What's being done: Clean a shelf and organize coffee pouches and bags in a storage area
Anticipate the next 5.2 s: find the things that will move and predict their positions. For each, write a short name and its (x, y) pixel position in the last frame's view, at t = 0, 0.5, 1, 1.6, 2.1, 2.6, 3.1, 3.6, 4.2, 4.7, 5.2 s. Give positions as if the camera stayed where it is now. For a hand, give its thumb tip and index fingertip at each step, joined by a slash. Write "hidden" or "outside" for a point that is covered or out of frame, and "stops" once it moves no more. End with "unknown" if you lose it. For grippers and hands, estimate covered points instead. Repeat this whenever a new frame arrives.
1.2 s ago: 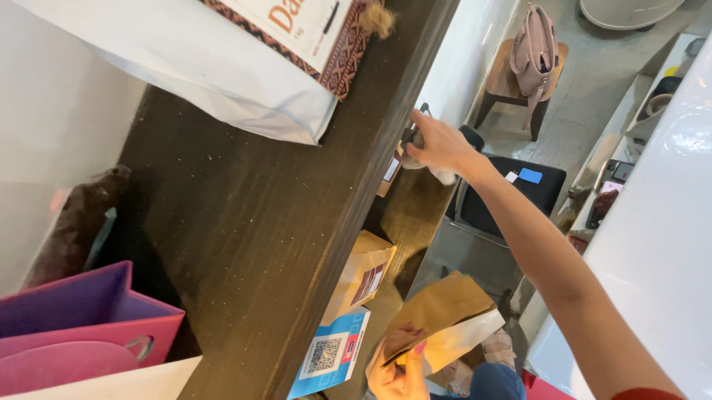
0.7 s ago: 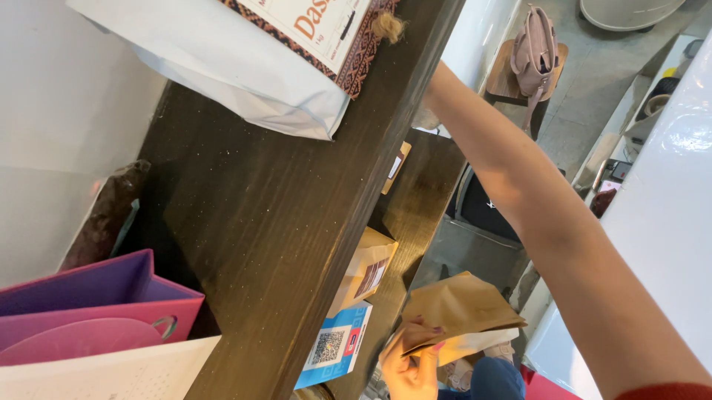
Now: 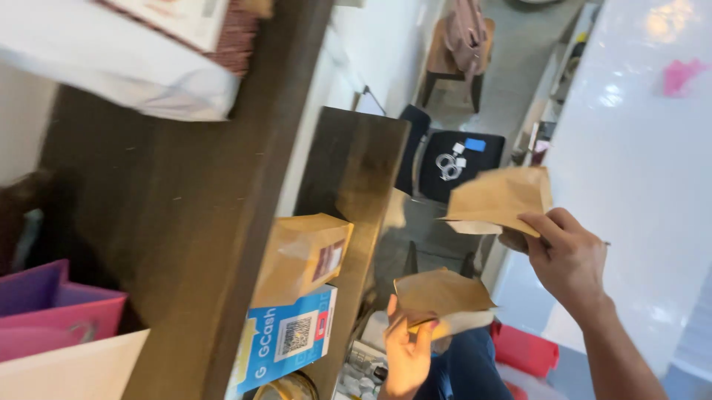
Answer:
large kraft coffee pouch: (443, 301) (495, 293) (510, 274) (433, 292) (406, 290) (379, 265) (322, 166) (313, 148) (306, 149) stops
small kraft coffee pouch: (498, 200) (569, 258) (567, 271) (548, 271) (548, 271) (548, 271) (548, 271) (548, 271) (548, 271) (548, 271) (558, 271)
gray-brown cleaning cloth: (514, 239) (574, 289) (561, 310) (361, 179) (337, 180) (355, 131) (457, 209) (463, 253) (459, 269) (556, 324) (566, 308)
left hand: (429, 320)/(436, 323) (469, 308)/(470, 307) (480, 291)/(485, 292) (430, 304)/(434, 301) (408, 310)/(409, 308) (380, 286)/(381, 283) (321, 213)/(318, 201) (296, 185)/(291, 180) (285, 170)/(279, 170) (390, 234)/(386, 224) (432, 262)/(436, 251)
right hand: (540, 230)/(524, 218) (596, 271)/(591, 270) (586, 292)/(585, 299) (376, 200)/(370, 185) (330, 154)/(334, 149) (360, 157)/(352, 150) (461, 204)/(456, 188) (473, 242)/(466, 236) (474, 252)/(467, 255) (558, 296)/(588, 311) (587, 296)/(578, 290)

